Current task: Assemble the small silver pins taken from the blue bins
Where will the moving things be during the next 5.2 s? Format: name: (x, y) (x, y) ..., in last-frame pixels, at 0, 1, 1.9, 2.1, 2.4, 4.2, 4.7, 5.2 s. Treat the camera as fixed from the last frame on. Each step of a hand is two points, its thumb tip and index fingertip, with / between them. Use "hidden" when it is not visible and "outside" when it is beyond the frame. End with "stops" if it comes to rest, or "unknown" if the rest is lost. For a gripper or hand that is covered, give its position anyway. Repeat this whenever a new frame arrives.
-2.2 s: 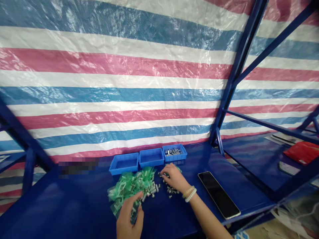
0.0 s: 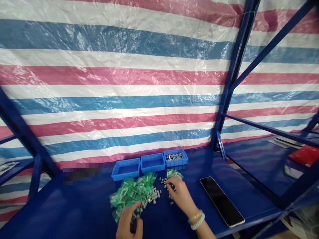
small silver pin: hidden hidden (162, 210) (166, 210) (171, 204) (166, 197) (163, 215) (172, 201)
right hand: (170, 184)/(166, 185) (164, 196)/(161, 198) (166, 213)/(162, 205) (166, 213)/(168, 204) (169, 209)/(171, 204) (165, 197)/(161, 194) (165, 214)/(160, 215) (168, 203)/(169, 201)

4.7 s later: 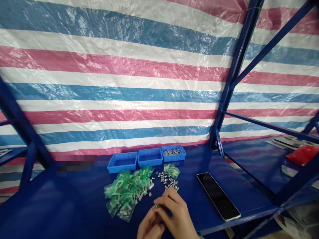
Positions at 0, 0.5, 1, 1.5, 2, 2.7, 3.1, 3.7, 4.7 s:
small silver pin: (158, 206) (167, 192) (170, 153) hidden hidden hidden hidden hidden hidden
pile of green plastic bags: (127, 191) (127, 191) (127, 191) (127, 191) (128, 187) stops
right hand: (160, 205)/(154, 205) (164, 194)/(165, 193) (170, 158)/(170, 153) (170, 168)/(165, 160) (143, 205)/(136, 201) (129, 213)/(128, 199) (146, 202)/(142, 197) (135, 202)/(136, 187) (132, 206)/(133, 205)

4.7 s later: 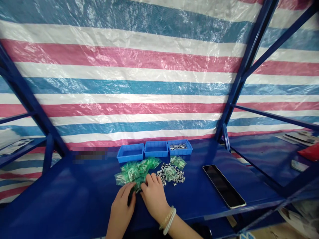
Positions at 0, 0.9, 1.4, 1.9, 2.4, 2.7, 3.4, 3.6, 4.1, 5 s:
small silver pin: hidden (174, 183) (168, 188) (180, 155) hidden hidden hidden hidden hidden hidden
small silver pin: hidden hidden hidden hidden hidden hidden hidden hidden (162, 157) (175, 142)
left hand: (132, 192)/(135, 184) (167, 200)/(167, 185) unknown
right hand: (141, 191)/(143, 190) (173, 187)/(173, 185) (167, 191)/(167, 190) (182, 156)/(177, 153) (174, 152)/(171, 150) (179, 151)/(174, 151) (160, 171)/(159, 172) (160, 171)/(159, 173) (164, 159)/(163, 158) (175, 144)/(173, 141)

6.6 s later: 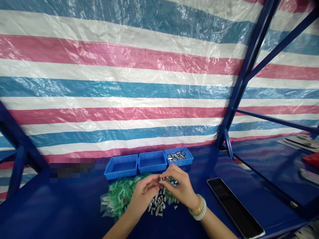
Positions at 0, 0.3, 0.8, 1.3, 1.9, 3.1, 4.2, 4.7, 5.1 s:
small silver pin: (162, 179) (162, 174) (176, 149) hidden hidden hidden hidden hidden hidden
small silver pin: hidden hidden hidden hidden (162, 173) (170, 158) hidden hidden hidden
small green bag of parts: (170, 193) (170, 193) (170, 193) (170, 193) (170, 193) (170, 193) (186, 170) (193, 173) (193, 173)
left hand: (160, 187)/(163, 178) (155, 185)/(159, 176) (148, 179)/(152, 172) (149, 178)/(152, 172) (151, 179)/(154, 174) (151, 185)/(159, 176) (146, 177)/(150, 168) (139, 193)/(141, 184) (163, 207)/(163, 198)
right hand: (162, 180)/(160, 178) (162, 176)/(164, 174) (177, 154)/(175, 150) (165, 182)/(166, 184) (162, 174)/(161, 175) (171, 159)/(168, 157) (185, 169)/(183, 161) (171, 199)/(169, 194) (168, 203)/(171, 197)

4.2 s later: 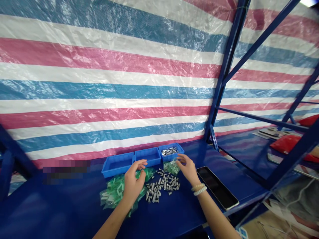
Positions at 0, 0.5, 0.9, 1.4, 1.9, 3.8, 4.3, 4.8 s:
small silver pin: hidden hidden (163, 187) (160, 196) (162, 198) (165, 202) (169, 171) hidden
small green bag of parts: (177, 161) (184, 163) stops
left hand: (142, 170)/(146, 162) (137, 184)/(138, 176) (158, 192)/(159, 187) (159, 201)/(158, 196) (159, 207)/(156, 202) unknown
right hand: (177, 161)/(176, 156) (166, 189)/(164, 185) (163, 190)/(166, 184) (162, 198)/(160, 197) (162, 202)/(163, 198) (163, 204)/(163, 204) (170, 167)/(167, 167) (160, 178)/(156, 180)

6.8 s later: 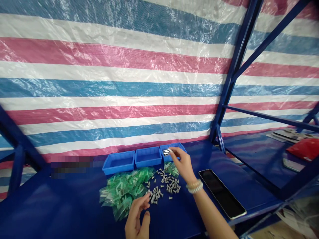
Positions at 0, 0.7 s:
left hand: (149, 208)/(150, 196) (146, 210)/(146, 203)
right hand: (171, 153)/(168, 150) (157, 194)/(152, 198)

